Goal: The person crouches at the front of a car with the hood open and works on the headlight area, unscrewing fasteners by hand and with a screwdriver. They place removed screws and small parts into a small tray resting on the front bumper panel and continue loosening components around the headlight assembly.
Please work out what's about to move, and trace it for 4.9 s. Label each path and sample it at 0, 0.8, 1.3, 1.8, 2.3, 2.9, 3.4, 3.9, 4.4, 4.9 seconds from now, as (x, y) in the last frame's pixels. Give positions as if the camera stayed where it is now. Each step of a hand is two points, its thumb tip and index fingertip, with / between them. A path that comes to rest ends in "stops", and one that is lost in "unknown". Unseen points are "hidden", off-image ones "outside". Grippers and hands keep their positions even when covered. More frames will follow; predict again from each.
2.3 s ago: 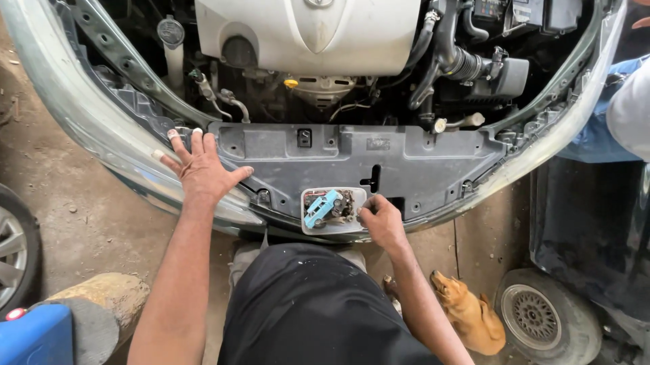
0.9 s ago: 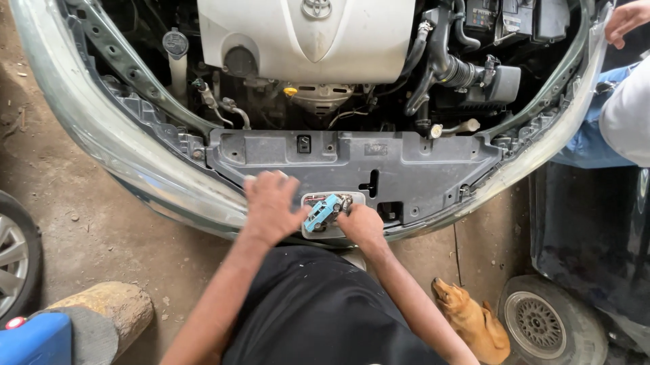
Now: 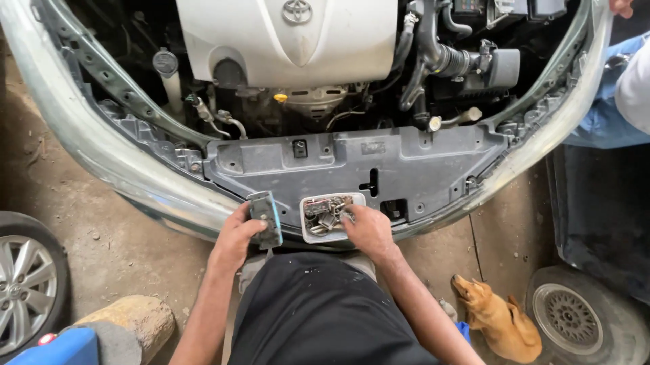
blue toy van: (265, 220) (261, 226) (287, 216) stops
left hand: (267, 224)/(270, 205) (269, 222)/(268, 217) (305, 227)/(289, 215) stops
right hand: (344, 218)/(349, 210) (344, 218)/(350, 209) (324, 223)/(337, 218) (339, 212)/(345, 204) (329, 207)/(331, 206) (330, 225)/(330, 218) (323, 217)/(323, 212) (326, 217)/(327, 214) stops

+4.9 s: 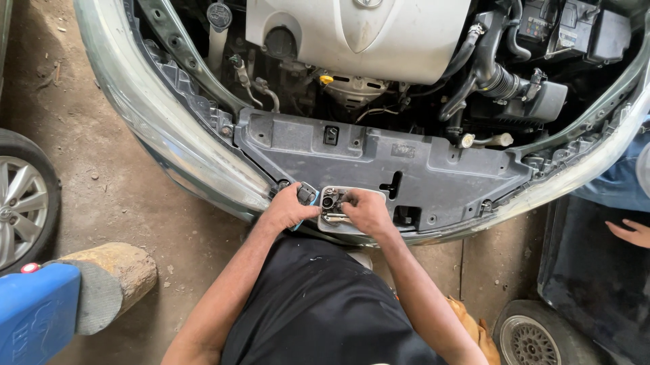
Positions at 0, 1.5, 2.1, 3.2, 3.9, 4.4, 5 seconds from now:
blue toy van: (303, 196) hidden (345, 193) stops
small metal bolt: (342, 204) (374, 212) (351, 211) (295, 205) stops
left hand: (320, 213)/(311, 196) (355, 213)/(363, 202) (349, 213)/(349, 209) (294, 207)/(292, 204) stops
right hand: (345, 206)/(348, 203) (378, 213)/(381, 210) (358, 218)/(360, 206) (336, 213)/(338, 211) (323, 206)/(328, 208) (322, 207)/(320, 192) (349, 221)/(347, 207)

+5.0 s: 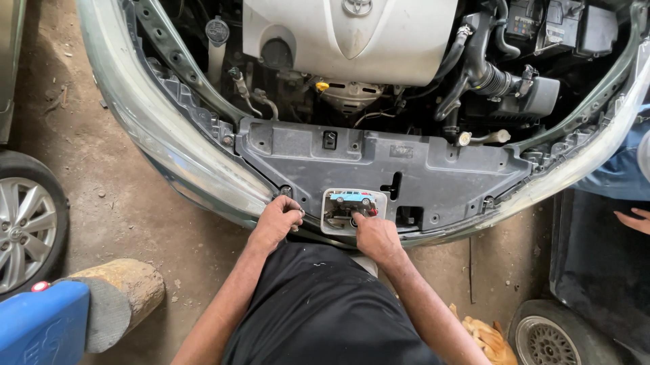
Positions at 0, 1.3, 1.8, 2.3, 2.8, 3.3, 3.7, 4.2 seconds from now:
small metal bolt: (302, 214) (302, 213) (302, 211) (301, 210) (313, 216) (318, 220) (324, 223) hidden
left hand: (301, 213)/(298, 210) (303, 211)/(299, 209) (301, 207)/(302, 212) (300, 208)/(301, 211) (312, 215)/(314, 216) (317, 219)/(317, 216) (325, 227)/(325, 222) (327, 228)/(326, 219)
right hand: (357, 227)/(354, 214) (352, 218)/(359, 220) (345, 227)/(352, 226) (325, 219)/(327, 219) (351, 221)/(350, 217) (353, 224)/(352, 223) (348, 227)/(351, 224) (366, 211)/(376, 198)

